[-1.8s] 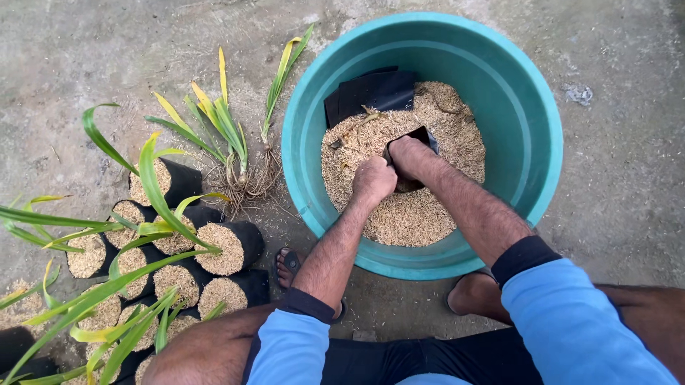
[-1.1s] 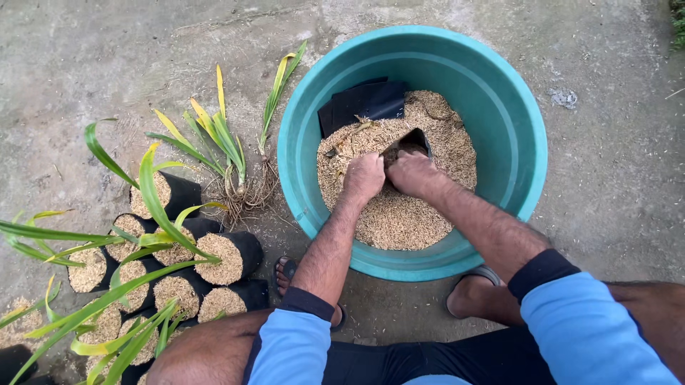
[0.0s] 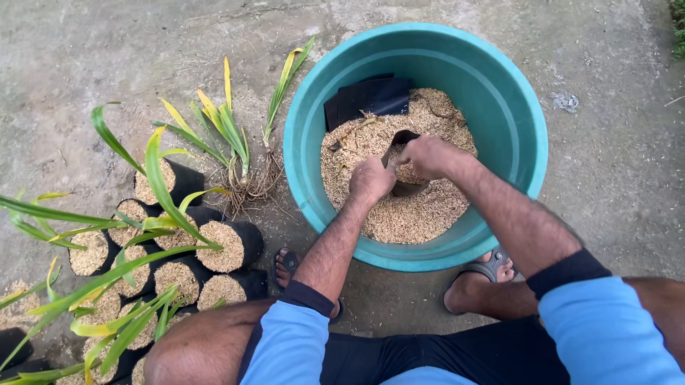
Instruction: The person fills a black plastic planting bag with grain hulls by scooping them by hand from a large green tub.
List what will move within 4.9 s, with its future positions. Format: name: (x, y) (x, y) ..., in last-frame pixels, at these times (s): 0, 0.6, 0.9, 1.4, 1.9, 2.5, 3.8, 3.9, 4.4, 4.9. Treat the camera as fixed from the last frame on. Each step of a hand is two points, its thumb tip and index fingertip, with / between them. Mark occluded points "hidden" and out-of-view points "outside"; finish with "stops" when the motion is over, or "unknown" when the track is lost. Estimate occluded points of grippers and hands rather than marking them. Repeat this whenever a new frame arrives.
left hand: (399, 167)/(386, 176) (394, 168)/(385, 183) (395, 163)/(393, 169) (400, 178)/(398, 195) (393, 171)/(391, 177) (391, 141)/(385, 148) (404, 139)/(395, 126) (404, 138)/(397, 128) (400, 136)/(397, 144) (417, 139)/(400, 119)
right hand: (419, 168)/(403, 169) (413, 171)/(404, 180) (432, 188)/(430, 183) (407, 179)/(403, 181) (401, 176)/(398, 182) (407, 174)/(400, 174) (414, 172)/(406, 173) (413, 174)/(411, 175) (421, 175)/(449, 154) (433, 169)/(423, 167)

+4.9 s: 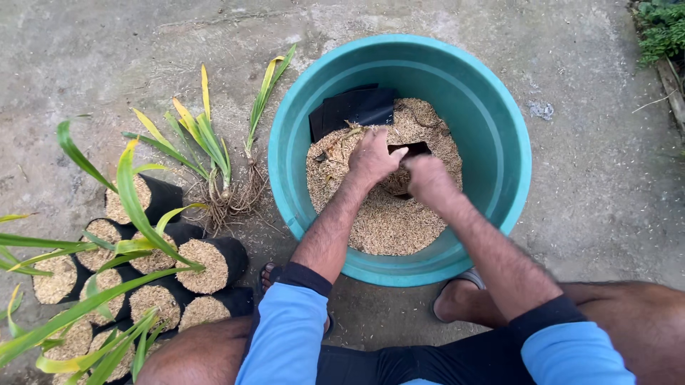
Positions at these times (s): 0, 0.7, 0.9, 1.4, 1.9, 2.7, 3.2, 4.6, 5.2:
left hand: (404, 150)/(386, 130) (382, 145)/(381, 150) (401, 150)/(394, 128) (403, 150)/(401, 152) (392, 149)/(394, 123) (390, 157)/(389, 157) (394, 143)/(392, 147) (394, 140)/(388, 142) (410, 146)/(410, 128)
right hand: (420, 179)/(409, 177) (398, 183)/(391, 172) (401, 194)/(394, 179) (388, 192)/(395, 182) (403, 193)/(395, 189) (427, 190)/(425, 190) (399, 190)/(393, 176) (392, 184)/(389, 165) (391, 187)/(389, 168)

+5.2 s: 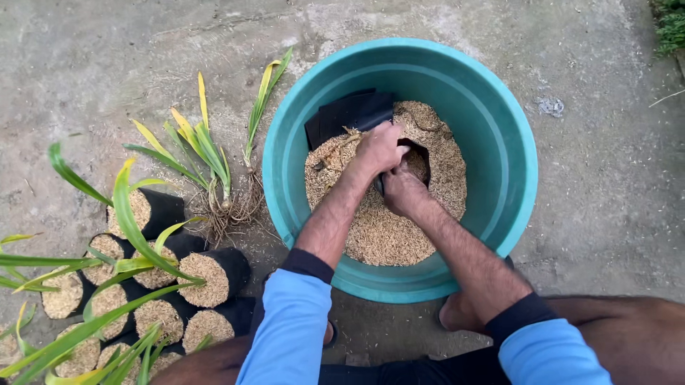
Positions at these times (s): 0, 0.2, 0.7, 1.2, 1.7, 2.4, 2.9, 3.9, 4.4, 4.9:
left hand: (405, 150)/(404, 131) (404, 144)/(408, 146) (397, 155)/(382, 146) (378, 144)/(381, 145) (403, 173)/(410, 180) (419, 169)/(421, 178) (386, 182)/(380, 192) (377, 156)/(373, 166) (375, 155)/(371, 164) (392, 156)/(370, 163)
right hand: (387, 192)/(386, 173) (389, 190)/(393, 173) (389, 192)/(391, 165) (410, 164)/(432, 151) (424, 171)/(422, 168) (430, 163)/(430, 160) (400, 197)/(402, 195) (427, 204)/(427, 207) (391, 257)/(395, 236) (395, 252)/(395, 243)

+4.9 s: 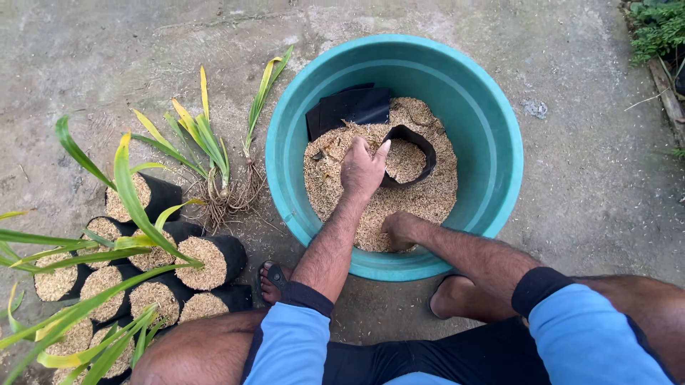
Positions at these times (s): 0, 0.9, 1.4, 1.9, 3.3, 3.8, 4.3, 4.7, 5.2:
left hand: (390, 143)/(369, 151) (378, 151)/(377, 162) (381, 154)/(379, 163) (382, 153)/(380, 162) (385, 155)/(381, 164) (386, 155)/(382, 165) (386, 156)/(383, 165) (386, 153)/(382, 163) (390, 145)/(384, 153)
right hand: (389, 244)/(390, 236) (396, 155)/(397, 138) (405, 169)/(396, 157) (402, 167)/(399, 166) (395, 236)/(393, 226) (404, 160)/(403, 150) (400, 171)/(394, 171) (415, 166)/(410, 169) (407, 173)/(394, 167)

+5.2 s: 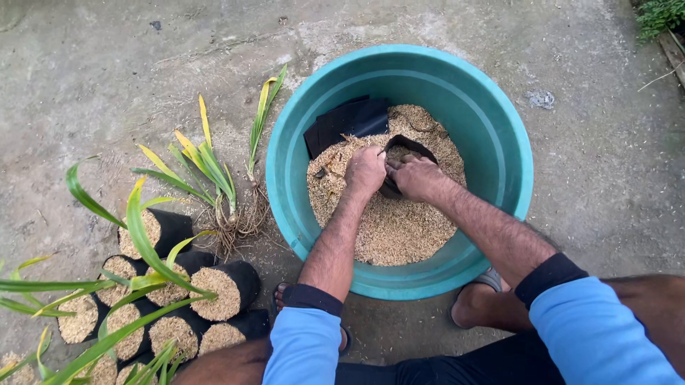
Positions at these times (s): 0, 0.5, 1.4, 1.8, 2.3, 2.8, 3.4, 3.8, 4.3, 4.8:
black plastic planting bag: (407, 166) (409, 167) (400, 164) (402, 162) (399, 163) (402, 163) (397, 167) (396, 166) (393, 167) (401, 165)
left hand: (384, 153)/(379, 161) (384, 155)/(380, 163) (396, 171)/(362, 162) (387, 171)/(373, 161) (406, 171)/(413, 176) (407, 175)/(412, 180) (400, 182)/(404, 186) (390, 153)/(367, 140) (376, 155)/(367, 144) (379, 166)/(375, 174)
right hand: (404, 180)/(391, 174) (403, 183)/(388, 166) (418, 165)/(402, 166) (407, 176)/(404, 179) (425, 164)/(424, 165) (430, 162)/(427, 159) (420, 165)/(415, 162) (408, 170)/(398, 157) (403, 171)/(389, 164) (397, 181)/(389, 184)

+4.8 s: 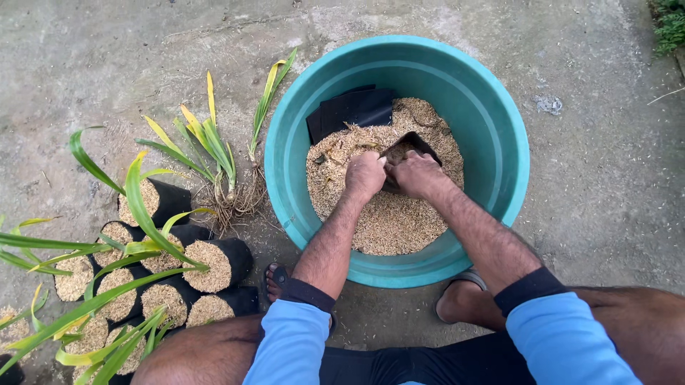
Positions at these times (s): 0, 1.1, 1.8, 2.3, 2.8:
left hand: (386, 160)/(382, 168) (398, 153)/(382, 176) (391, 153)/(379, 162) (404, 131)/(388, 119) (394, 132)/(397, 136)
right hand: (403, 177)/(394, 180) (411, 170)/(408, 169) (406, 171)/(404, 170) (396, 174)/(398, 166) (392, 178)/(391, 167)

